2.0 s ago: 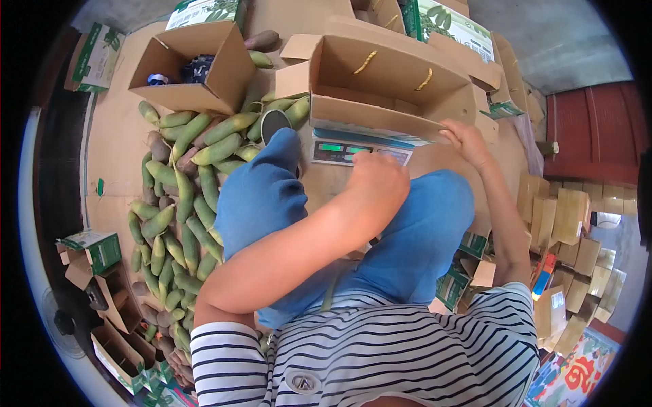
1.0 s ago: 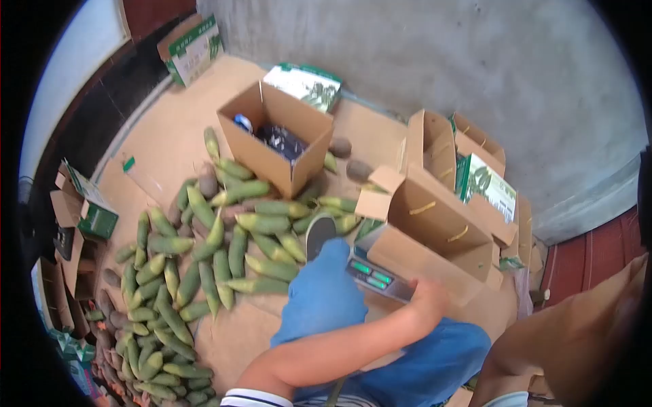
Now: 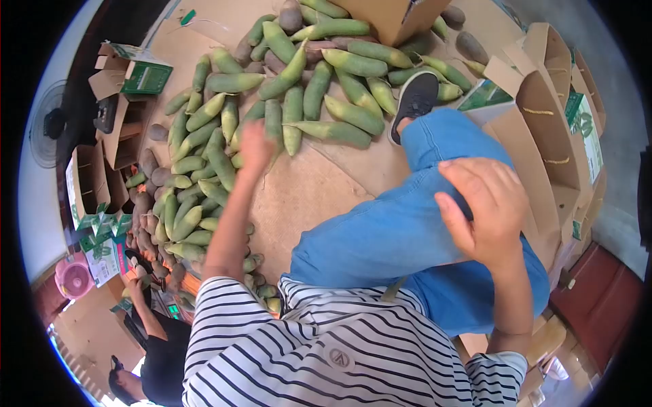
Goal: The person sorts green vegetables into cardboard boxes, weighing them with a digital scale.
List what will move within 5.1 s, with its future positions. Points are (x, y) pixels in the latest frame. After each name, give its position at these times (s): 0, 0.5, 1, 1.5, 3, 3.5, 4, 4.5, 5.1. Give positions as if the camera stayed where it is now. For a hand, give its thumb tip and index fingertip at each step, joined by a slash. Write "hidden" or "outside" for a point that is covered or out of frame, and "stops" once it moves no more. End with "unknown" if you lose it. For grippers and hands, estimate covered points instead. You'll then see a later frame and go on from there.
green radish: (222, 168) (229, 171) (266, 178) (625, 222) hidden hidden hidden hidden hidden
green radish: (334, 132) (334, 132) (334, 132) (334, 132) (336, 142) (339, 151) (364, 153) (561, 156) hidden
long curved green radish: (285, 76) (285, 76) (285, 76) (285, 76) (285, 76) (285, 76) (285, 76) (285, 76) (299, 104)
left hand: (269, 138)/(262, 121) (232, 156)/(220, 142) (278, 189)/(274, 177) (558, 142)/(556, 84) (304, 141)/(306, 131) (329, 172)/(320, 155) (370, 178)/(364, 174) (560, 164)/(576, 145) (316, 128)/(309, 115)
right hand: (442, 197)/(450, 171) (443, 180)/(446, 158) (487, 217)/(492, 202) (546, 190)/(560, 178) (543, 186)/(545, 186) (546, 185)/(542, 183) (541, 189)/(538, 186) (542, 189)/(540, 188) (544, 192)/(549, 192)

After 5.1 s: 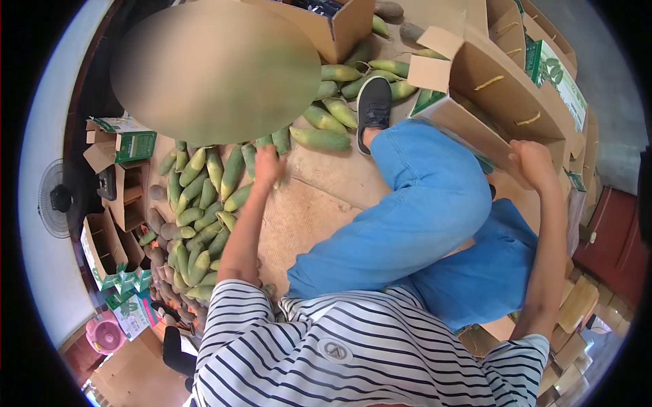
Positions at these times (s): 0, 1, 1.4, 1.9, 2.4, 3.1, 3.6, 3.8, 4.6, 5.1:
long curved green radish: (264, 141) (253, 141) (386, 48) (492, 112) hidden hidden hidden hidden hidden hidden
green radish: (281, 140) (281, 140) (281, 140) (281, 140) (270, 167) (272, 151) (479, 81) (485, 108) stops
green radish: (321, 138) (321, 138) (321, 138) (321, 138) (321, 138) (321, 138) (321, 138) (321, 138) (320, 139) (320, 168)
left hand: (283, 159)/(275, 149) (245, 141)/(246, 132) (356, 36)/outside (353, 160)/(350, 149) (278, 186)/(270, 186) (276, 163)/(280, 172) (473, 119)/(461, 98) (436, 110)/(421, 106) (326, 149)/(328, 133) (327, 173)/(329, 161)
right hand: (514, 157)/(520, 155) (515, 153)/(515, 151) stops

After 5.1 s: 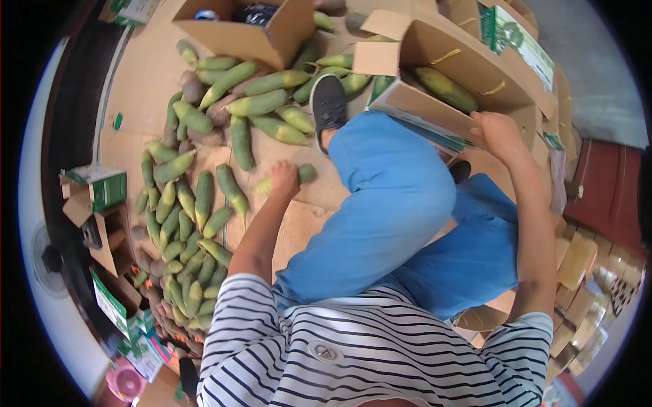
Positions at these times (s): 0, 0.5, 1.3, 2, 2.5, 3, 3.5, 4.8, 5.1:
green radish: (285, 179) (272, 162) hidden hidden (435, 93) stops
green radish: (231, 189) (231, 189) (231, 189) (233, 181) (266, 127) (469, 104) stops
long green radish: (241, 141) (241, 141) (241, 141) (241, 141) (241, 141) (241, 141) (241, 141) (250, 134) (269, 162)
left hand: (294, 182)/(293, 171) (281, 170)/(266, 160) (268, 205)/(255, 201) (257, 197)/(261, 203) (291, 178)/(296, 182) (385, 105)/(370, 101) (251, 182)/(238, 180) (268, 141)/(265, 153) (277, 173)/(282, 177)

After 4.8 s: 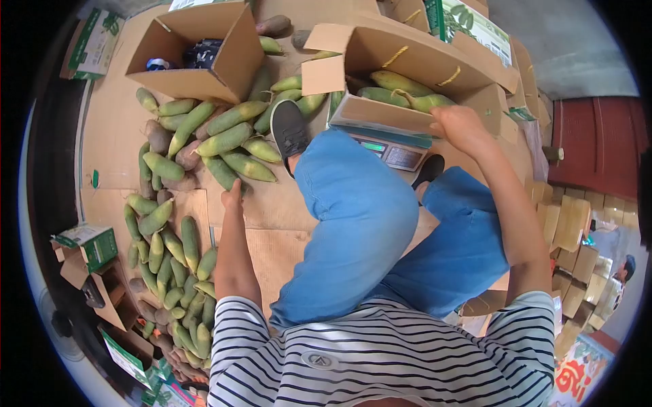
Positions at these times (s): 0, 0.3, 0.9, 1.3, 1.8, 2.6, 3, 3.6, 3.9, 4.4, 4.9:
long green radish: (221, 173) (243, 197) (336, 79) (405, 87) stops
left hand: (238, 176)/(238, 188) (253, 208)/(259, 210) (339, 158)/(323, 121) (403, 168)/(391, 132) (539, 150)/(532, 114) (420, 139)/(414, 110) (422, 141)/(416, 114) (424, 144)/(424, 116) (427, 147)/(430, 120) (429, 153)/(430, 129) (422, 147)/(423, 124)
right hand: (435, 127)/(440, 120) (436, 124)/(438, 116) (441, 124)/(436, 121) (435, 124)/(437, 119) (451, 125)/(454, 111) (449, 156)/(453, 149) (444, 158)/(448, 153) (438, 166)/(434, 160) (433, 167)/(425, 154) (435, 159)/(430, 154) (478, 120)/(476, 111)

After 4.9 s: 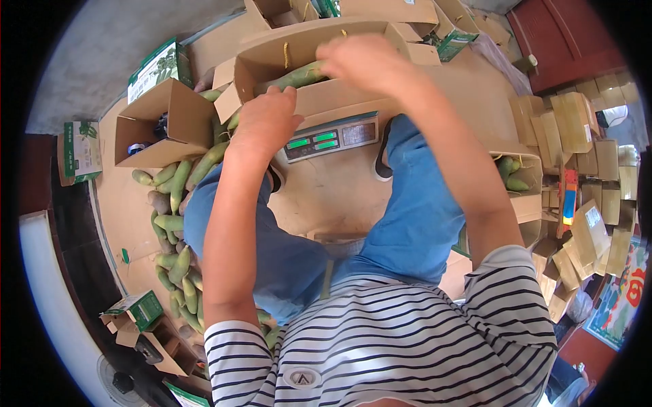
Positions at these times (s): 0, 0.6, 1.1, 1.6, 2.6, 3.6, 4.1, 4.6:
green carton of radishes: (525, 234) (491, 242) (490, 236) (486, 249) (487, 261) (458, 254) stops
green carton of radishes: (512, 181) (512, 181) (512, 181) (512, 181) (512, 181) (493, 211) (511, 200) (511, 200)
left hand: (294, 118)/(285, 101) (297, 121)/(288, 104) (298, 125)/(293, 104) (306, 127)/(302, 106) (317, 123)/(311, 103) (302, 125)/(292, 108) (247, 87)/(231, 95) (246, 84)/(239, 103)
right hand: (330, 67)/(329, 61) (532, 220)/(544, 220) (504, 250)/(501, 255) (490, 270)/(487, 273) (522, 274)/(525, 278) (500, 233)/(498, 236) (501, 148)/(503, 155) (401, 60)/(414, 68)

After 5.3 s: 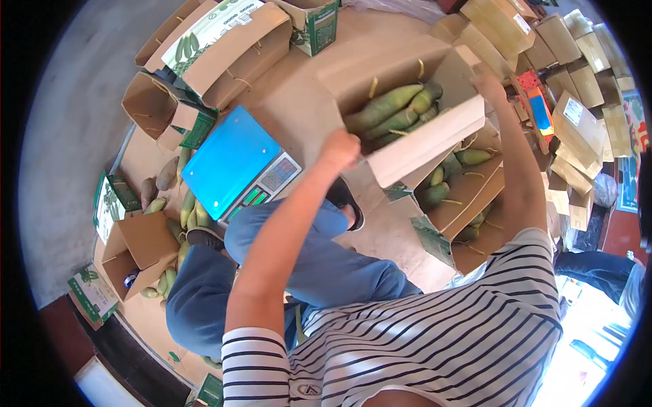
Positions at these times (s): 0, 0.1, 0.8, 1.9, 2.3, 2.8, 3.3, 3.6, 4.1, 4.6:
open cardboard box with yellow handles: (407, 114) (426, 123) (417, 121) stops
green printed cardboard box with yellow handles: (226, 49) (226, 49) (226, 49) (180, 88) (173, 155) (185, 172) (179, 190) (149, 253) (157, 234) (179, 191)
left hand: (357, 146)/(349, 155) (390, 154)/(379, 164) (227, 217)/(214, 215) (222, 260)/(209, 247) (227, 256)/(213, 246) (215, 258)/(211, 252) (215, 263)/(206, 248) (223, 259)/(214, 243) (234, 257)/(229, 247) (176, 339)/(171, 332)
right hand: (471, 80)/(477, 86) (471, 100)/(474, 101) (294, 86)/(293, 86) (207, 64)/(207, 59) (235, 155)/(232, 147) (225, 168)/(222, 161) (216, 174)/(206, 165) (159, 246)/(148, 235) (157, 234)/(157, 225) (181, 223)/(179, 221)

